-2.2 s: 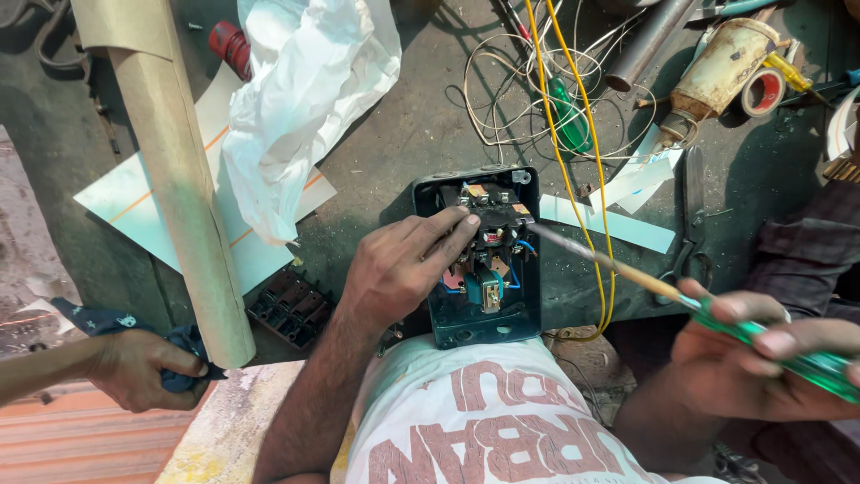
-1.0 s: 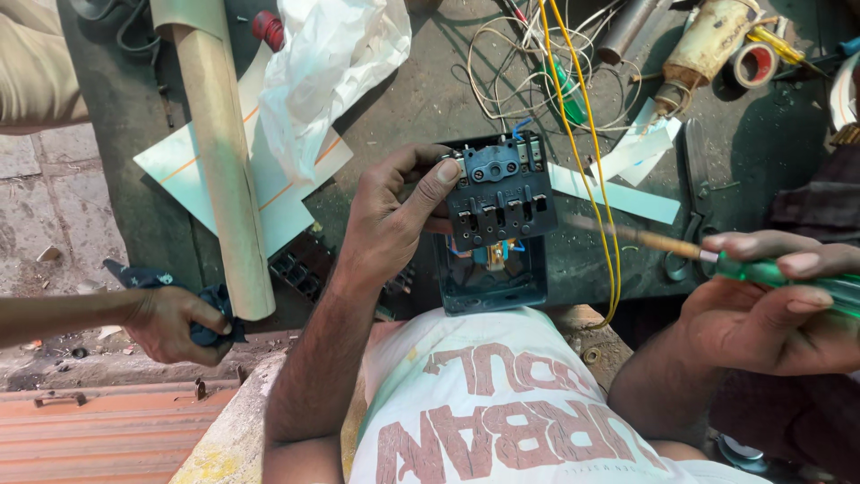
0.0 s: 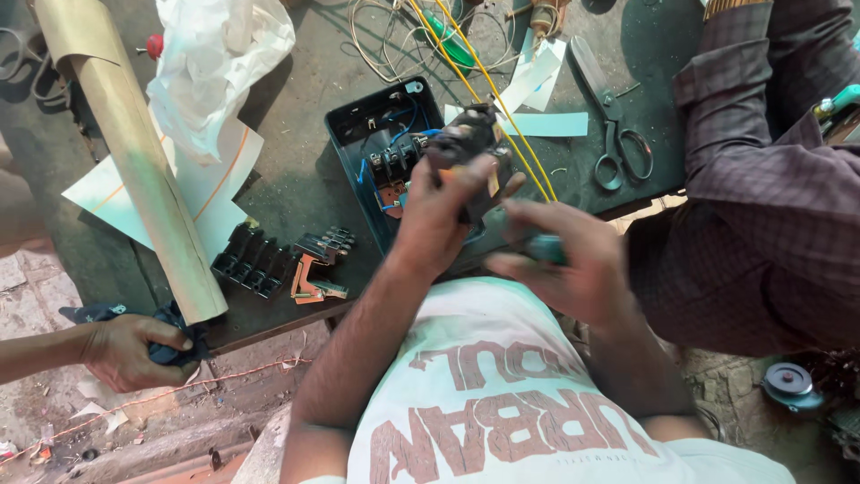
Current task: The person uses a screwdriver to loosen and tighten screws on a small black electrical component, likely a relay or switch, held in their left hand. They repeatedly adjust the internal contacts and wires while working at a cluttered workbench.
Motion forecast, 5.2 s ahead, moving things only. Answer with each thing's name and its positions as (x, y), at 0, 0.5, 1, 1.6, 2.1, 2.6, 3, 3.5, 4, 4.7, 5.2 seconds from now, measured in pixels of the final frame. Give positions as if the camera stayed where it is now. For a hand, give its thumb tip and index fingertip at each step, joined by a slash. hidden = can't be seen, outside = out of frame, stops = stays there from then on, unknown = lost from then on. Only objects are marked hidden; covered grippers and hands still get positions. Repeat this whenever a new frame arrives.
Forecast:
black electrical contactor block: (466, 151) (437, 170) (424, 176) (442, 193) (431, 199) (425, 200) (419, 194) (440, 193) (437, 190) (442, 197) (449, 191)
long green-handled screwdriver with taped shaft: (537, 246) (589, 250) (614, 257) (619, 240) (599, 246) (610, 272) (585, 279) (587, 258) (604, 259) (611, 267) (625, 243)
left hand: (488, 170)/(479, 130) (380, 151)/(447, 120) (393, 178)/(432, 117) (430, 230)/(455, 136) (403, 230)/(446, 139) (383, 215)/(431, 127) (376, 203)/(422, 124) (430, 225)/(442, 125) (413, 217)/(432, 115) (423, 222)/(437, 123) (427, 216)/(442, 120)
right hand: (505, 263)/(525, 218) (762, 333)/(666, 318) (756, 352)/(677, 329) outside/(727, 279) (850, 248)/(690, 271) outside/(712, 333) (740, 378)/(671, 351) (622, 299)/(612, 248) (631, 303)/(633, 259) (633, 291)/(621, 254) (669, 270)/(666, 250)

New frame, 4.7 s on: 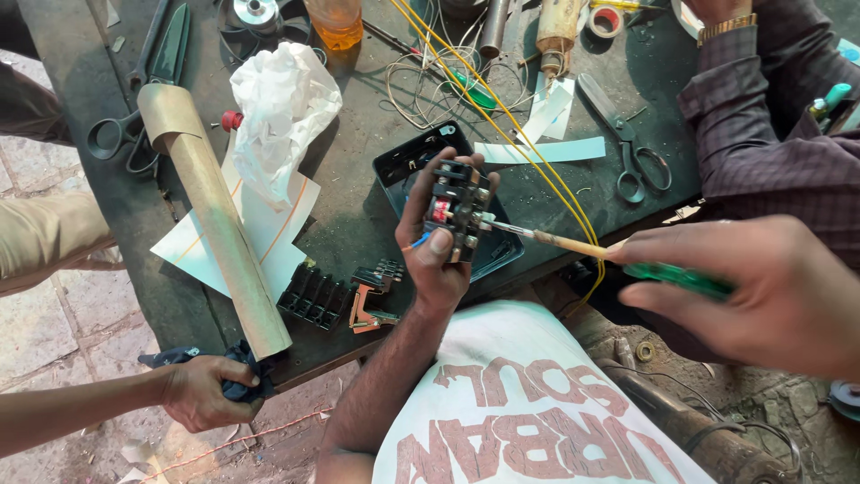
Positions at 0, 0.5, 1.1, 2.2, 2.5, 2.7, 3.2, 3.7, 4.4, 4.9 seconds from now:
black electrical contactor block: (457, 210) (463, 205) (459, 207) (464, 209) (447, 211) (458, 218) (482, 217) (489, 219) (496, 220) (495, 223)
long green-handled screwdriver with taped shaft: (611, 255) (623, 236) (616, 239) (639, 214) (656, 194) (595, 183) (524, 191) (535, 195) (550, 194) (551, 194)
left hand: (442, 229)/(448, 152) (445, 226)/(453, 149) (445, 225)/(451, 153) (439, 220)/(457, 156) (418, 218)/(449, 158) (417, 219)/(457, 158) (473, 237)/(487, 172) (490, 238)/(498, 181) (503, 243)/(511, 190) (501, 248)/(507, 189)
right hand: (634, 273)/(620, 244) (666, 255)/(660, 237) (629, 270)/(658, 225) (665, 252)/(647, 200) (660, 220)/(672, 190) (572, 201)/(584, 181) (513, 198)/(501, 173) (524, 204)/(516, 179) (540, 210)/(535, 186) (539, 209)/(541, 193)

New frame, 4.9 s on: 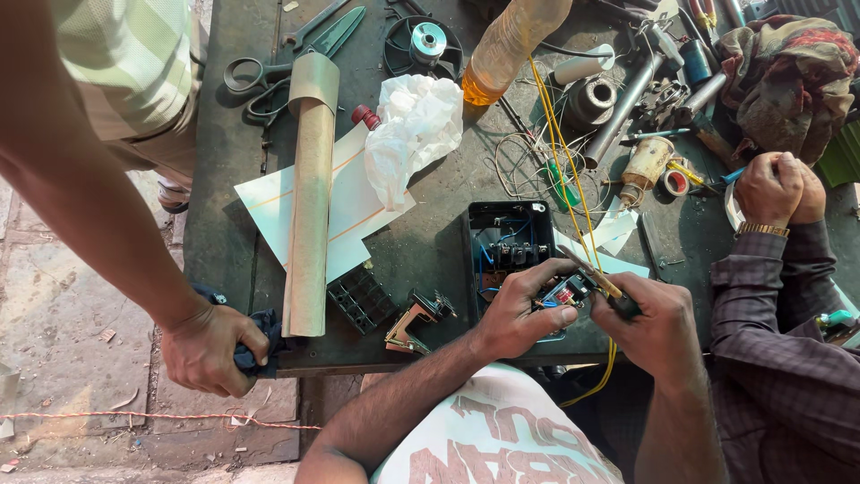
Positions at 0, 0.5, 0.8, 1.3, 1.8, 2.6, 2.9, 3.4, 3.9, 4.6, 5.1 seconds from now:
right hand: (595, 296)/(602, 284) (594, 301)/(597, 282) (596, 300)/(600, 283) (595, 302)/(596, 278) (599, 307)/(601, 289) (593, 308)/(597, 292) (596, 307)/(597, 290) (595, 308)/(595, 290) (594, 312)/(594, 294) (585, 312)/(587, 292) (585, 310)/(590, 297)

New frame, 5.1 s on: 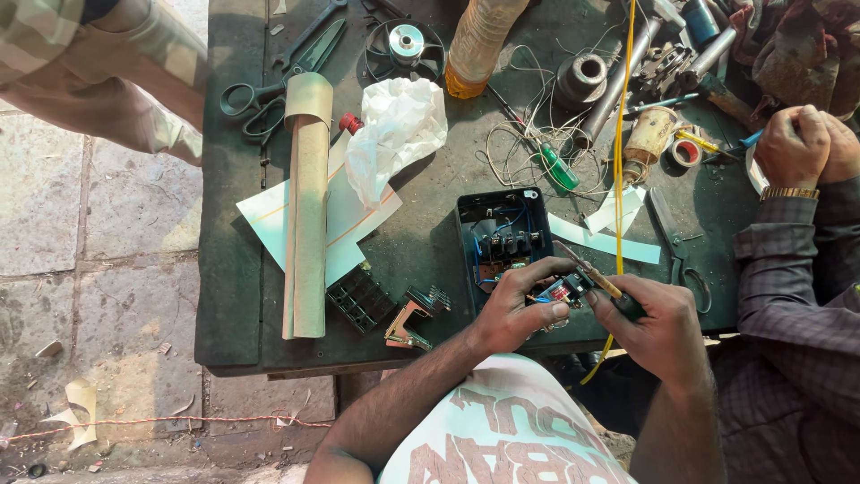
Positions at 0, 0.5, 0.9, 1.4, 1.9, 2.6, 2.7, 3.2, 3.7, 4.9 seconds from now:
black electrical contactor block: (562, 290) (560, 292) (559, 292) (558, 291) (559, 290) (507, 266) (507, 267) (499, 284) (504, 293) (499, 299)
long green-handled screwdriver with taped shaft: (611, 289) (607, 291) (602, 289) (600, 288) (599, 289) (612, 303) (620, 305) (635, 321) (632, 321) (680, 287)
left hand: (566, 310)/(576, 270) (562, 312)/(578, 271) (563, 314)/(577, 270) (562, 310)/(573, 270) (560, 310)/(572, 270) (481, 253)/(523, 223) (481, 252)/(522, 223) (457, 251)/(534, 250) (465, 252)/(542, 251) (468, 254)/(537, 253)
right hand: (593, 298)/(598, 284) (591, 300)/(594, 284) (590, 300)/(592, 278) (587, 298)/(591, 277) (585, 298)/(589, 275) (612, 330)/(625, 290) (622, 334)/(630, 299) (640, 348)/(652, 316) (614, 321)/(619, 276) (563, 309)/(566, 256)

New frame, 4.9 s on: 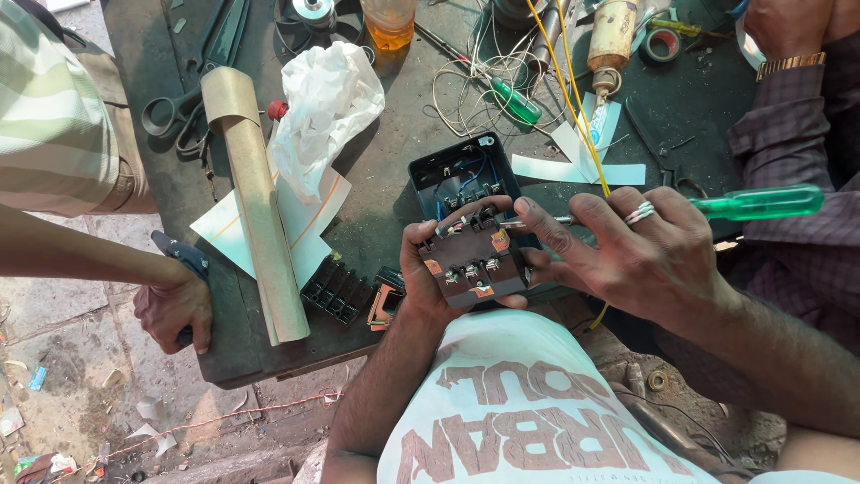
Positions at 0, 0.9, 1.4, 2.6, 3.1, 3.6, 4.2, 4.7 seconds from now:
black electrical contactor block: (472, 259) (470, 255) (470, 260) (469, 262) (470, 266) (504, 265) (519, 272) (496, 254)
long green-handled screwdriver with taped shaft: (658, 211) (650, 214) (639, 227) (667, 235) (635, 234) (582, 247) (589, 265) (612, 230)
left hand: (427, 220)/(505, 198) (421, 219)/(503, 197) (421, 224)/(510, 202) (420, 231)/(499, 211) (420, 232)/(499, 207) (468, 247)/(534, 214) (489, 249)/(548, 227) (455, 233)/(515, 200)
right hand: (535, 260)/(520, 204) (575, 235)/(551, 207) (548, 290)/(522, 203) (537, 277)/(521, 222) (526, 289)/(524, 205) (537, 258)/(549, 226) (555, 267)/(564, 261) (587, 227)/(607, 217)

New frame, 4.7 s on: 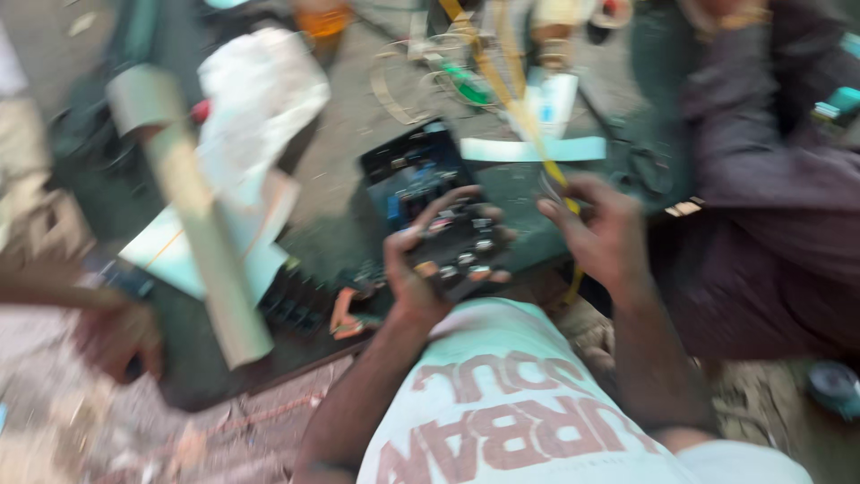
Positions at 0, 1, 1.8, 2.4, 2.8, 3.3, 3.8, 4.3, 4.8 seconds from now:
black electrical contactor block: (460, 249) (459, 240) (458, 191) (467, 183) (474, 183) (474, 179) (436, 201) (426, 201) (464, 202)
long green-handled screwdriver with taped shaft: (578, 208) (714, 229) (575, 229) (615, 211) (657, 220) (684, 216) (544, 281) (564, 266) (542, 263)
left hand: (413, 232)/(474, 189) (412, 219)/(467, 178) (430, 187)/(424, 138) (444, 157)/(432, 136) (454, 154)/(436, 137) (443, 150)/(447, 137) (392, 188)/(418, 135) (380, 202)/(404, 127) (429, 210)/(448, 130)
right hand: (553, 208)/(572, 195) (718, 166)/(716, 160) (553, 237)/(543, 179) (503, 225)/(489, 156) (551, 186)/(504, 146) (541, 189)/(521, 148) (552, 253)/(526, 237) (541, 272)/(522, 238) (536, 280)/(531, 248)

